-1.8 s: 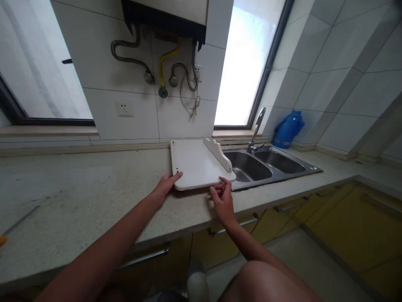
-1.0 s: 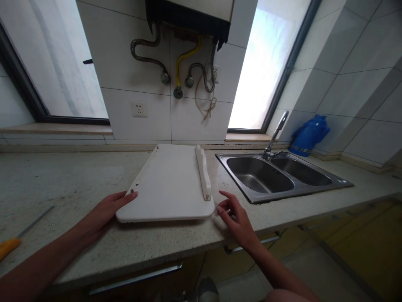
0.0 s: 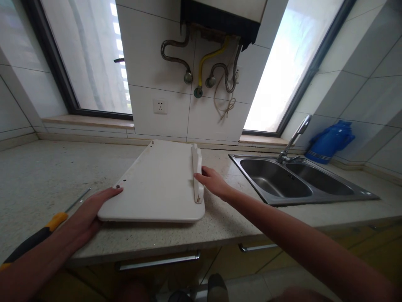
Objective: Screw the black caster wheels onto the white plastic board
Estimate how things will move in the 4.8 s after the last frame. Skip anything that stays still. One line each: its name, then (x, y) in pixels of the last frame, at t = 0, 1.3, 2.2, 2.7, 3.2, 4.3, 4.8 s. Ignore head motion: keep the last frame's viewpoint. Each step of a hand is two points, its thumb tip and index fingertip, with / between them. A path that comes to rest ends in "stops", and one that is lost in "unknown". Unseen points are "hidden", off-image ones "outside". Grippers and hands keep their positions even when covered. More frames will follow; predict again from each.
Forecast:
white board with black caster wheels: (160, 182) (156, 176) (193, 173) (219, 169) (219, 171) (220, 169) (214, 176)
left hand: (127, 190)/(126, 189) (134, 196)/(124, 182) (213, 169)/(198, 140) (244, 169)/(233, 143) (224, 205)/(216, 180) (192, 206)/(214, 187) (189, 207)/(207, 199)
right hand: (193, 174)/(194, 174) (195, 182)/(197, 174) (201, 192)/(203, 185) (245, 143)/(228, 150) (247, 136)/(234, 133) (261, 164)/(252, 165) unknown

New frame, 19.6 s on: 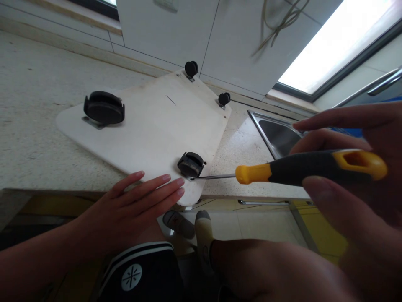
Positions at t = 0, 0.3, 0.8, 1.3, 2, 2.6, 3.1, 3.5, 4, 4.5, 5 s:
white board with black caster wheels: (158, 133) (158, 133) (158, 133) (158, 133) (158, 133) (158, 133) (158, 133) (158, 133) (158, 133) (198, 117) (186, 118)
yellow and black screwdriver: (271, 172) (266, 160) (280, 144) (280, 139) (298, 141) (395, 145) (334, 151) (326, 152) (324, 149) (284, 141) (278, 141)
small metal screw: (192, 179) (192, 177) (227, 172) (218, 161) (222, 160) hidden hidden hidden hidden hidden hidden
left hand: (154, 208)/(178, 198) (155, 203)/(180, 193) (196, 200)/(209, 172) (216, 168)/(213, 163) (221, 163)/(218, 158) (220, 153)/(221, 151) (47, 115)/(31, 109) (27, 101)/(10, 96) (182, 174)/(200, 169) (186, 168)/(207, 164) (187, 169)/(203, 163)
right hand: (292, 174)/(298, 130) (273, 161)/(294, 142) (292, 119)/(298, 126) (299, 110)/(298, 116) (324, 113)/(322, 119) outside (375, 129)/(372, 136) (362, 127)/(360, 132) (354, 130)/(368, 137) (303, 123)/(308, 133) (295, 125)/(305, 134)

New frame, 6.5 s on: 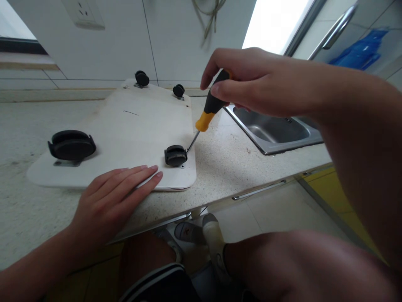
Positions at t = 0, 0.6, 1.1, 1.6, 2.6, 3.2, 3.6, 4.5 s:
yellow and black screwdriver: (207, 115) (204, 125) (196, 123) (195, 123) (197, 123) (193, 127) (190, 125) (188, 127)
left hand: (139, 189)/(160, 177) (132, 195)/(156, 185) (132, 193)/(156, 183) stops
right hand: (208, 90)/(207, 94) (197, 85)/(189, 92) (192, 86)/(189, 88) (186, 73)/(210, 96) (181, 76)/(204, 101) (183, 99)/(187, 99) (185, 95)/(178, 85) (172, 89)/(185, 88)

